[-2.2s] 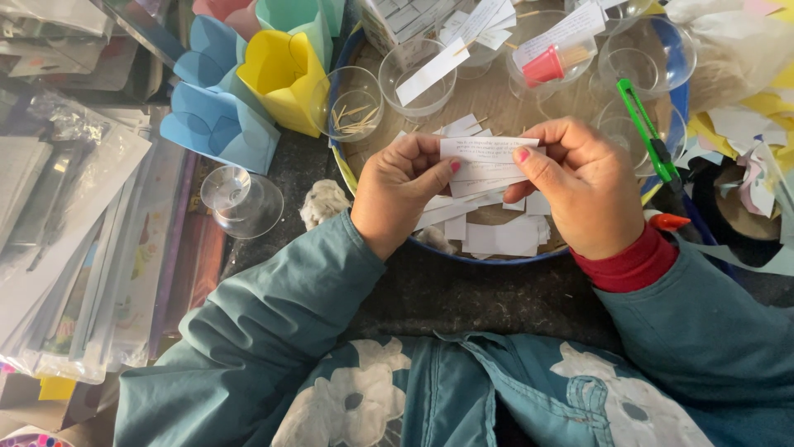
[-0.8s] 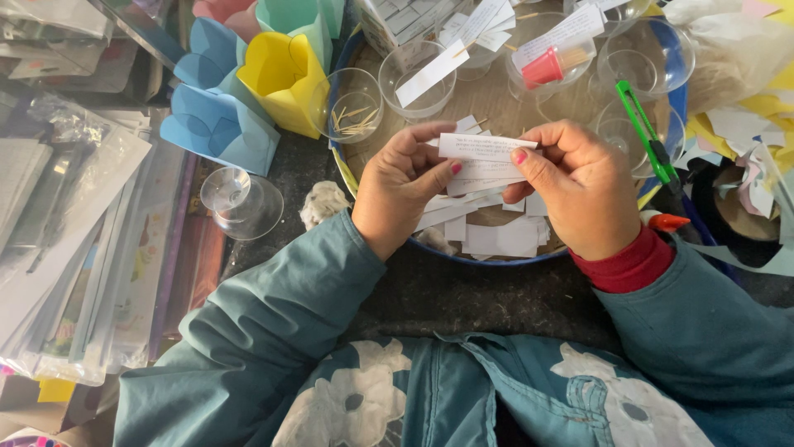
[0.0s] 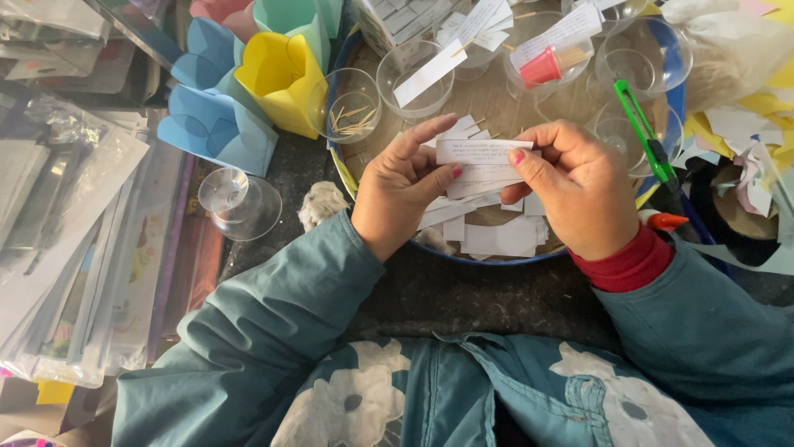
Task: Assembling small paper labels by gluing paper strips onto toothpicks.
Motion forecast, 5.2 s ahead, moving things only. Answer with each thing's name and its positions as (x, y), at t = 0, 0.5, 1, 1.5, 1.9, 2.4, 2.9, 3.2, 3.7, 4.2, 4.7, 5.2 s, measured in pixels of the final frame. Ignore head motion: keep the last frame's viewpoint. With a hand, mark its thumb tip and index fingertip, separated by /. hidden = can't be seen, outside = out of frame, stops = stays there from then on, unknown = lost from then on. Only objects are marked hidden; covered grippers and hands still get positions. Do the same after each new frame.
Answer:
left hand: (457, 178)/(452, 121) (458, 178)/(457, 131) (459, 176)/(456, 133) (457, 177)/(457, 136) (458, 179)/(458, 138) stops
right hand: (515, 163)/(515, 153) (516, 163)/(515, 152) (508, 185)/(509, 148) (507, 183)/(508, 149) (505, 183)/(505, 151) stops

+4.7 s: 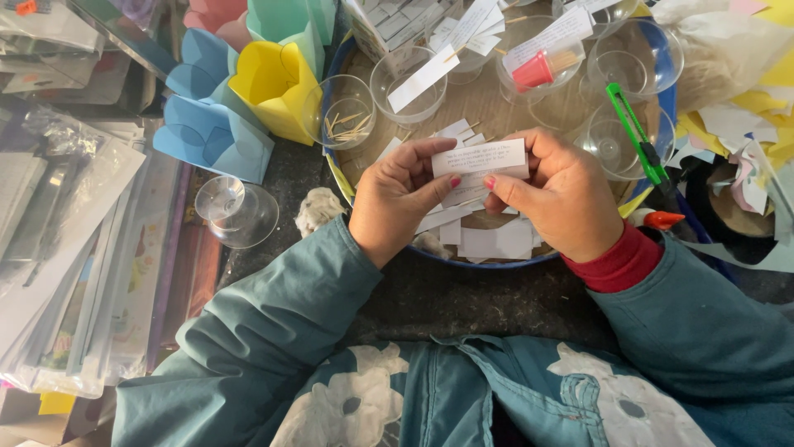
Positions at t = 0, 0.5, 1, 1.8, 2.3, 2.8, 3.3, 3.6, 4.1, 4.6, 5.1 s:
left hand: (454, 187)/(453, 146) (454, 187)/(454, 146) (454, 186)/(453, 147) (450, 185)/(446, 139) (436, 172)/(442, 150) (449, 179)/(449, 158) (448, 177)/(448, 156) (445, 176)/(444, 154) (452, 184)/(446, 137) (449, 181)/(443, 139) (452, 188)/(454, 148)
right hand: (496, 190)/(497, 159) (495, 190)/(495, 157) (497, 191)/(497, 147) (506, 176)/(502, 145) (514, 171)/(516, 147) (525, 153)/(515, 142) (533, 145)/(521, 137) (530, 149)/(523, 141) (526, 150)/(522, 142) (527, 149)/(526, 141) (521, 154)/(520, 142)

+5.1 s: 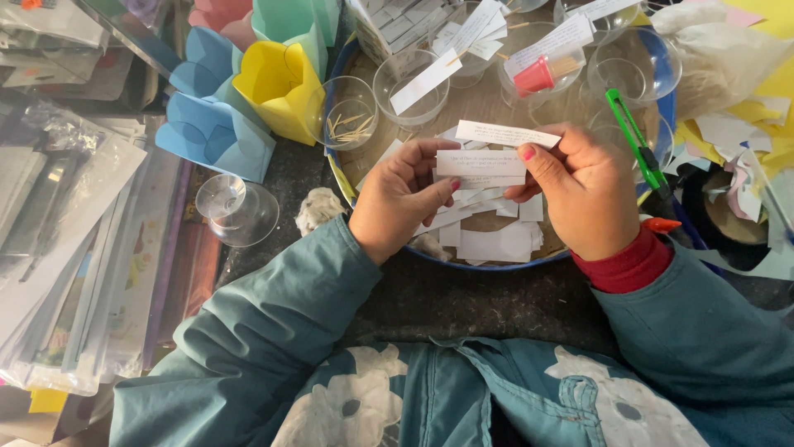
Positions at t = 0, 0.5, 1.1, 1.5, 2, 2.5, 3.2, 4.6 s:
right hand: (524, 156)/(522, 145) (520, 155)/(518, 145) (520, 155)/(516, 141) (521, 154)/(517, 140) (523, 152)/(519, 140) (533, 143)/(526, 135) (528, 148)/(530, 139) (526, 150)/(530, 140)

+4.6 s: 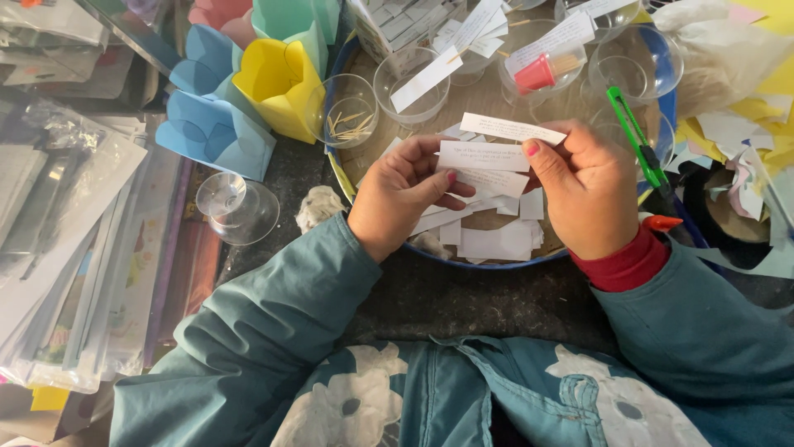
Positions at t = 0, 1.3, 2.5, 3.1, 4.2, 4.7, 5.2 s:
bunch of white printed paper strips: (488, 156) (488, 159) (461, 180) (469, 197) (478, 204) (478, 207) (482, 217)
left hand: (448, 180)/(452, 145) (439, 156)/(447, 144) (460, 186)/(497, 176) (471, 201)/(500, 202) (481, 216)/(493, 180) (475, 226)/(487, 154) (474, 229)/(488, 152)
right hand: (529, 149)/(533, 138) (509, 172)/(523, 170) (480, 212)/(474, 205) (462, 241)/(477, 148) (503, 184)/(507, 181) (501, 191)/(500, 188) (491, 204)/(485, 198)

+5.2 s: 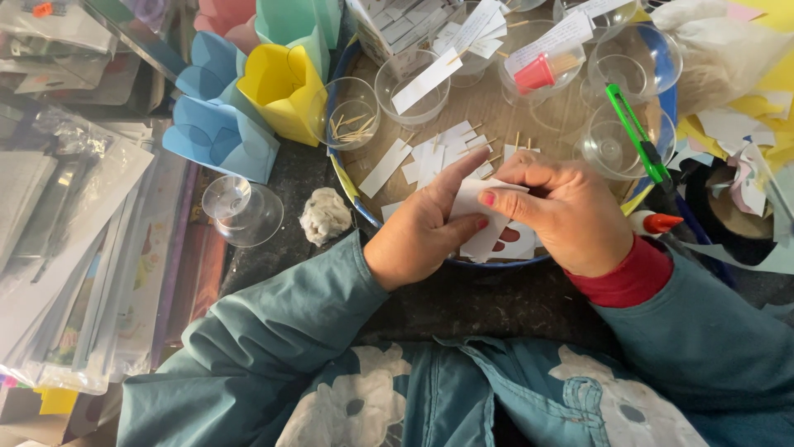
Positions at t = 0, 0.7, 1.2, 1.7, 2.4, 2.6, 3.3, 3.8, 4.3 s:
bunch of white printed paper strips: (483, 216) (482, 194) (452, 161) (453, 165) (454, 167) stops
white glue bottle with orange cap: (641, 223) (641, 223) (641, 223) (634, 231) (582, 150) (559, 90) (516, 111) stops
left hand: (475, 228)/(487, 151) (480, 218)/(496, 209) (454, 184)/(468, 166) (454, 185)/(469, 165) (454, 188)/(474, 167) stops
right hand: (492, 203)/(485, 197) (515, 181)/(513, 155) (762, 182)/(762, 154) (632, 248)/(648, 215) (616, 162)/(609, 83) (571, 123)/(577, 67) (505, 122)/(531, 105) (505, 123)/(531, 112) (504, 116)/(528, 100)

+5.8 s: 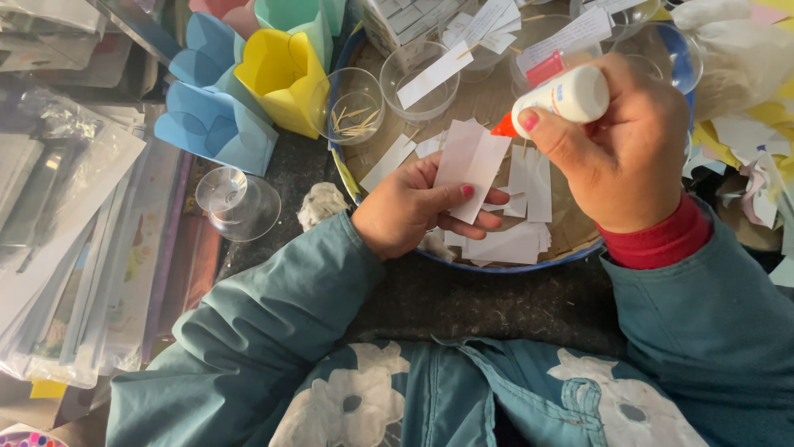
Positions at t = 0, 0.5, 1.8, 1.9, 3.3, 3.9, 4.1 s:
bunch of white printed paper strips: (470, 170) (474, 173) (482, 182) (482, 182) (474, 177) (465, 164) (467, 166)
white glue bottle with orange cap: (558, 99) (550, 110) (541, 113) (541, 113) (570, 106) (574, 91) (570, 94)
left hand: (466, 193)/(488, 172) (468, 199)/(488, 167) (473, 208)/(495, 159) (473, 209)/(496, 161) (474, 200)/(489, 170) (468, 184)/(482, 163) (467, 190)/(479, 158)
right hand: (532, 115)/(558, 105) (520, 126)/(544, 107) (513, 126)/(535, 107) (510, 127)/(534, 109) (554, 121)/(571, 108) (586, 90)/(571, 78) (568, 102)/(570, 86)

